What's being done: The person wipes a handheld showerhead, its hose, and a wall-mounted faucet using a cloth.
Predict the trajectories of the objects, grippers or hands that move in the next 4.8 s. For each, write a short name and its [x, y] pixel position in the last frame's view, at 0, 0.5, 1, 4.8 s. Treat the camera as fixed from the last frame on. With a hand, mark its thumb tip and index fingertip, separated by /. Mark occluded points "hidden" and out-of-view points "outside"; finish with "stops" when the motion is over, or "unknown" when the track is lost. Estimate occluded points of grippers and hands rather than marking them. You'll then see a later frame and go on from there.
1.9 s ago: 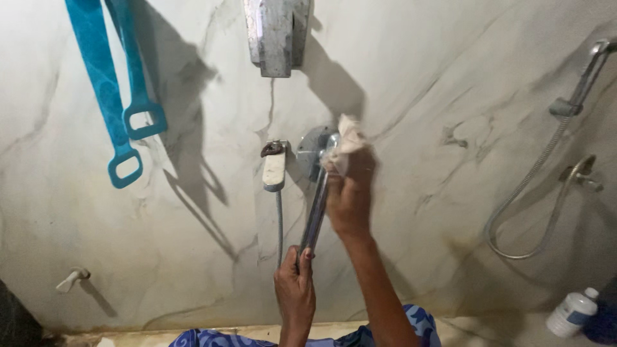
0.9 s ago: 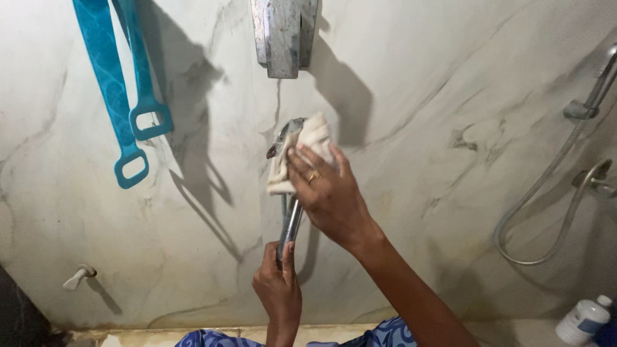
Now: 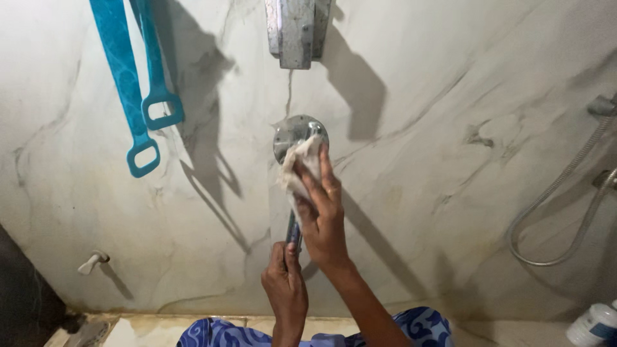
off-white cloth: [302, 169] [321, 215] [287, 233] [143, 9]
chrome handheld showerhead: [300, 164] [275, 172] [168, 181] hidden
ribbed metal shower hose: [292, 212] [290, 218] [278, 269] [181, 172]
left hand: [288, 244]/[296, 258] [270, 248]/[285, 258] [258, 229]/[257, 219] unknown
right hand: [298, 195]/[298, 164] [330, 219]/[319, 209] [294, 248]/[295, 222] [137, 14]/[140, 23]

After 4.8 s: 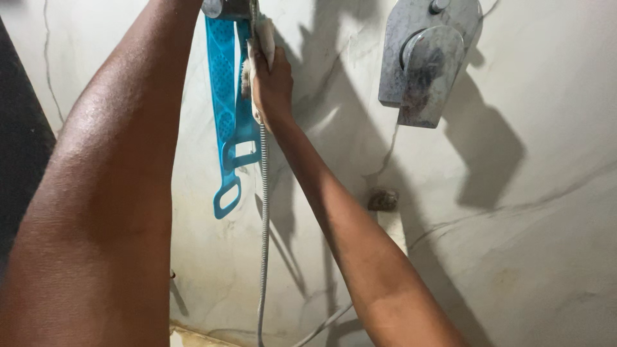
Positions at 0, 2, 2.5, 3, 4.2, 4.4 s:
off-white cloth: [262, 43] [244, 31] [281, 64] [290, 59] [416, 38] [412, 70]
ribbed metal shower hose: [264, 212] [251, 200] [252, 207] [252, 215] [255, 197] [255, 197]
right hand: [255, 48]/[255, 56] [240, 32]/[256, 20] [307, 36]/[286, 36] [328, 32]/[289, 25] [384, 82]/[388, 41] [385, 105]/[384, 80]

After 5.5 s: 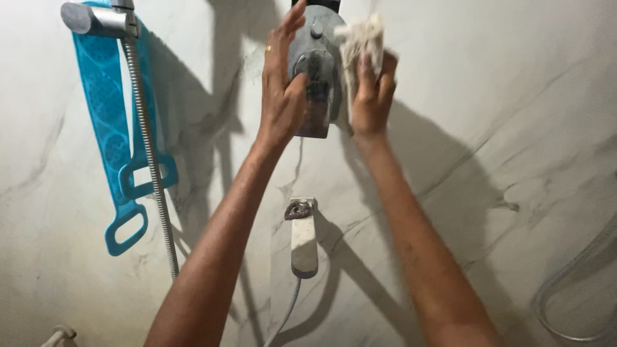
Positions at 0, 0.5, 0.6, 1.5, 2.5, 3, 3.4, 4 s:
off-white cloth: [362, 48] [311, 39] [310, 38] [312, 164] [299, 148] [233, 141] [252, 122] [252, 198]
left hand: [299, 81]/[295, 12] [288, 33]/[284, 14] [284, 33]/[280, 17] [306, 167]/[309, 143] [282, 186]/[304, 169] [220, 164]/[223, 139] [227, 134]/[245, 108] [256, 217]/[263, 199]
right hand: [363, 55]/[360, 46] [309, 79]/[318, 8] [319, 61]/[312, 16] [304, 145]/[312, 137] [316, 179]/[308, 170] [247, 157]/[240, 150] [256, 135]/[250, 129] [289, 212]/[274, 208]

